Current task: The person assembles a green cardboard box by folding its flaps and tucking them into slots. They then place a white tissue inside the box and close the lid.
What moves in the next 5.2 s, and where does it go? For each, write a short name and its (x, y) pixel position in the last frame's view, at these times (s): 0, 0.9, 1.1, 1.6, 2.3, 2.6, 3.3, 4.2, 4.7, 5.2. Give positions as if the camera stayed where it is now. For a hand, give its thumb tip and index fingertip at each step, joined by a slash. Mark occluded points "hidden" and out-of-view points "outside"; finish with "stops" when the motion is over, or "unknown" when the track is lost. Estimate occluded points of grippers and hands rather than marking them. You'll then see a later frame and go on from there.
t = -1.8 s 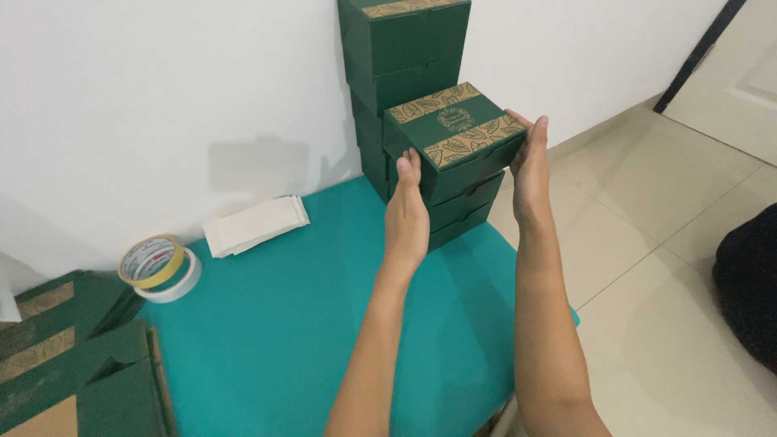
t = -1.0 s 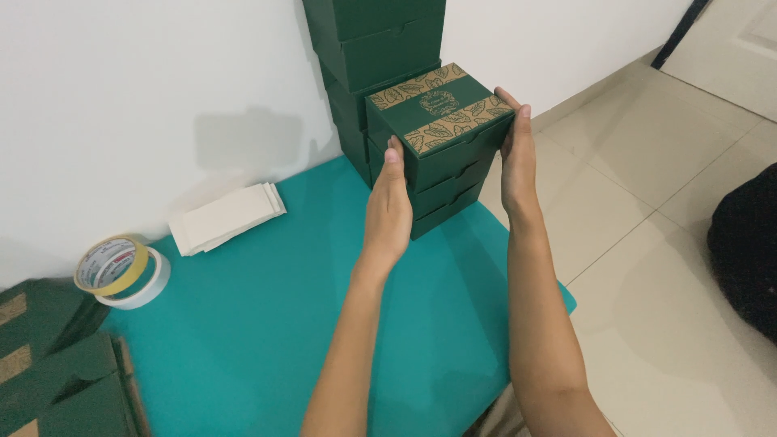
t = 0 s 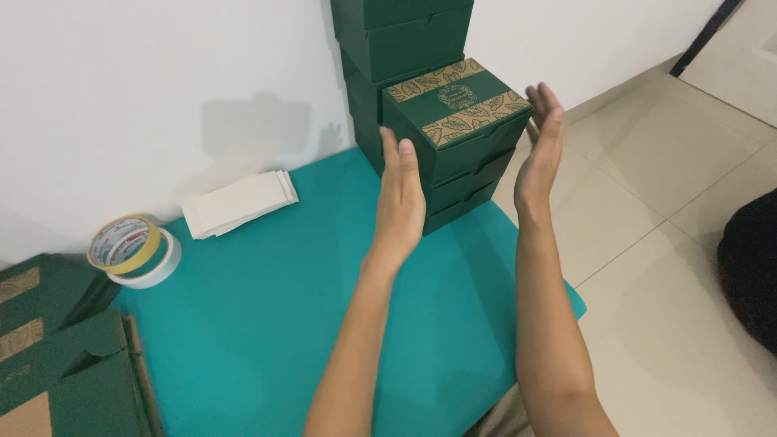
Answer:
flat green and brown cardboard box blank: (58, 391) (58, 391) (58, 391) (58, 391) (58, 391) (58, 391) outside outside (8, 413) (294, 367)
left hand: (402, 145)/(385, 129) (440, 409)/(452, 353) outside outside outside outside outside outside outside outside
right hand: (563, 117)/(544, 82) (326, 319)/(327, 311) (341, 306)/(344, 303) (308, 327)/(309, 323) (314, 329)/(318, 324) (315, 328)/(316, 323) (313, 329)/(315, 324) (311, 329)/(312, 326) (296, 329)/(299, 319) (331, 259)/(324, 251)

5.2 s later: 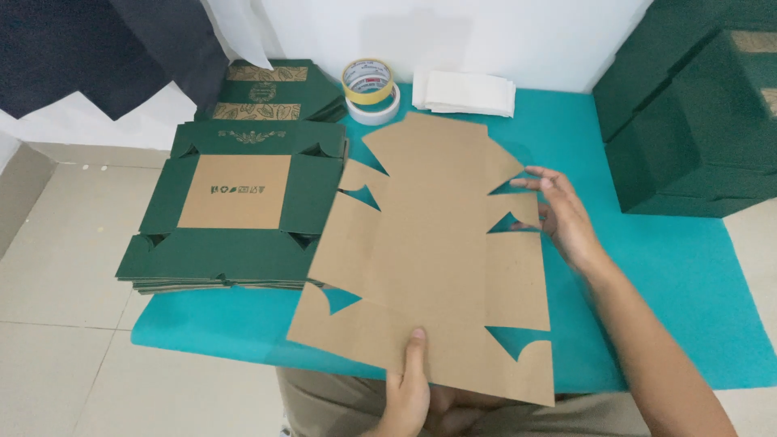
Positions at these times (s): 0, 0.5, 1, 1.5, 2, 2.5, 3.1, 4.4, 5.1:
flat green and brown cardboard box blank: (431, 255) (439, 255) (435, 252) (435, 249) (447, 240) (447, 232) (448, 231) (449, 229) (453, 226)
left hand: (416, 334)/(400, 324) (463, 399)/(475, 386) (441, 385)/(437, 304) (401, 373)/(419, 320) (412, 318)/(394, 310) (405, 303)/(414, 270) (433, 370)/(430, 303) (430, 340)/(432, 289) (394, 304)/(431, 283)
right hand: (543, 179)/(527, 171) (506, 211)/(504, 201) (471, 357)/(468, 316) (486, 370)/(465, 328) (513, 324)/(511, 307) (502, 311)/(503, 280) (467, 355)/(452, 320) (479, 347)/(508, 324) (523, 312)/(488, 287)

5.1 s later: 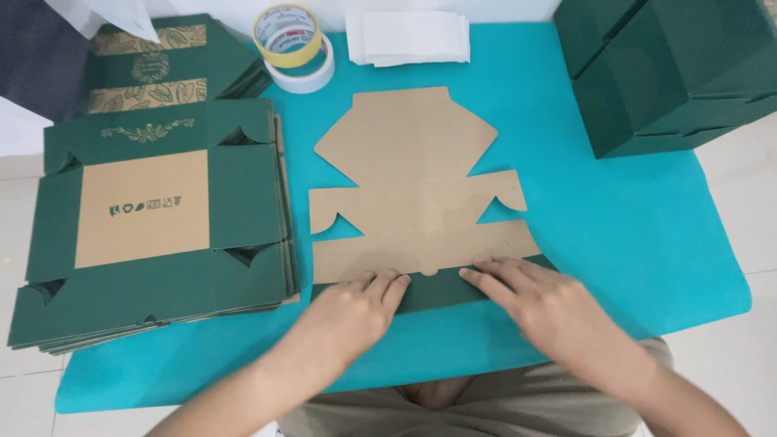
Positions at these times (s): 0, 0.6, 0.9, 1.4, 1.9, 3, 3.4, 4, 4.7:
flat green and brown cardboard box blank: (419, 209) (417, 170) (412, 169) (408, 166) (409, 165) (426, 221) (428, 221) (423, 221) (421, 221)
left hand: (366, 304)/(404, 275) (366, 172)/(361, 145) (366, 176)/(357, 150) (393, 197)/(370, 151) (411, 203)/(374, 151) (445, 245)/(434, 182) stops
right hand: (508, 293)/(467, 272) (469, 163)/(456, 129) (457, 166)/(454, 139) (448, 179)/(449, 137) (410, 183)/(401, 143) (426, 304)/(441, 255) (524, 195)/(514, 167) (502, 200)/(488, 165) (503, 203)/(478, 170)

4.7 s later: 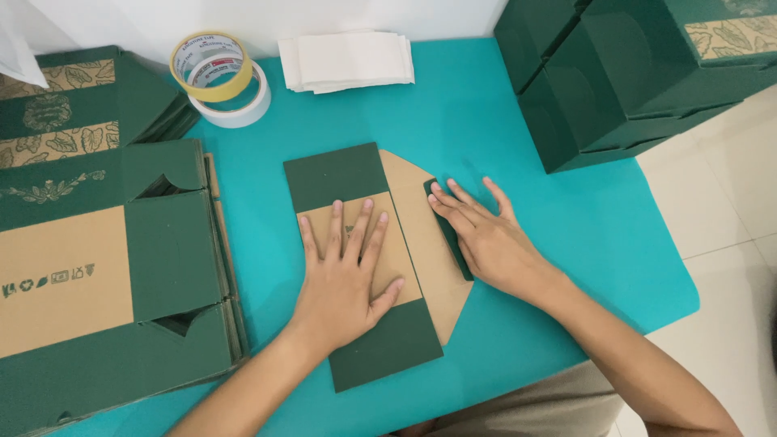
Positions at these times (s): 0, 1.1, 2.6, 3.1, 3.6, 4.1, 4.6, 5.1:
left hand: (406, 280)/(387, 213) (403, 283)/(386, 217) (418, 290)/(427, 288) (286, 331)/(313, 317) (272, 341)/(296, 306) (440, 324)/(446, 292) (438, 338)/(447, 313) (442, 330)/(441, 294)
right hand: (459, 231)/(430, 200) (491, 291)/(455, 266) (467, 243)/(460, 230) (507, 228)/(497, 200) (508, 232)/(511, 199) (514, 292)/(495, 256) (510, 296)/(498, 255) (498, 256)/(498, 239)

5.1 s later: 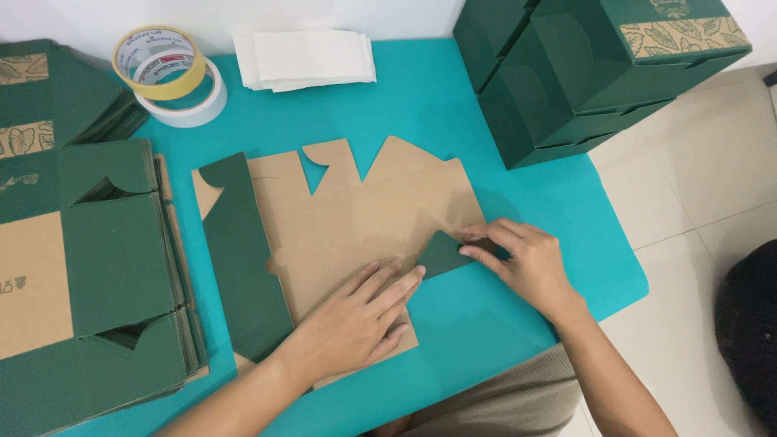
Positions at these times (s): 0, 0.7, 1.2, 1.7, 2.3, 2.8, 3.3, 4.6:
left hand: (410, 328)/(409, 292) (401, 314)/(409, 278) (397, 314)/(395, 266) (400, 315)/(399, 270) (398, 389)/(363, 318) (404, 385)/(373, 312) (383, 311)/(352, 311) (384, 339)/(341, 292)
right hand: (462, 252)/(463, 236) (464, 293)/(467, 253) (442, 310)/(441, 265) (432, 311)/(416, 275) (461, 295)/(454, 258) (460, 293)/(452, 257) (451, 293)/(453, 255) (417, 309)/(386, 282)

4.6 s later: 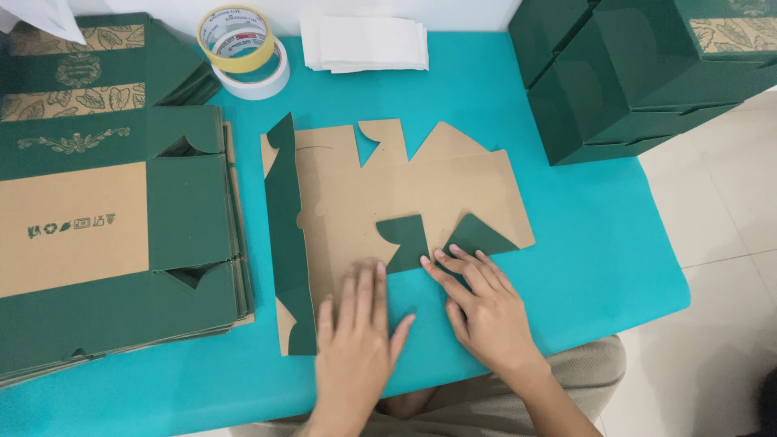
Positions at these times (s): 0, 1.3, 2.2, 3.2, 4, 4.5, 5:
left hand: (415, 315)/(379, 265) (387, 352)/(354, 283) (375, 333)/(348, 276) (329, 298)/(331, 264) (318, 309)/(325, 264) (291, 362)/(253, 339) (316, 363)/(316, 346)
right hand: (450, 291)/(423, 261) (452, 299)/(446, 273) (436, 286)/(421, 262) (411, 307)/(407, 268) (360, 318)/(340, 282) (358, 317)/(353, 275) (359, 319)/(353, 277)

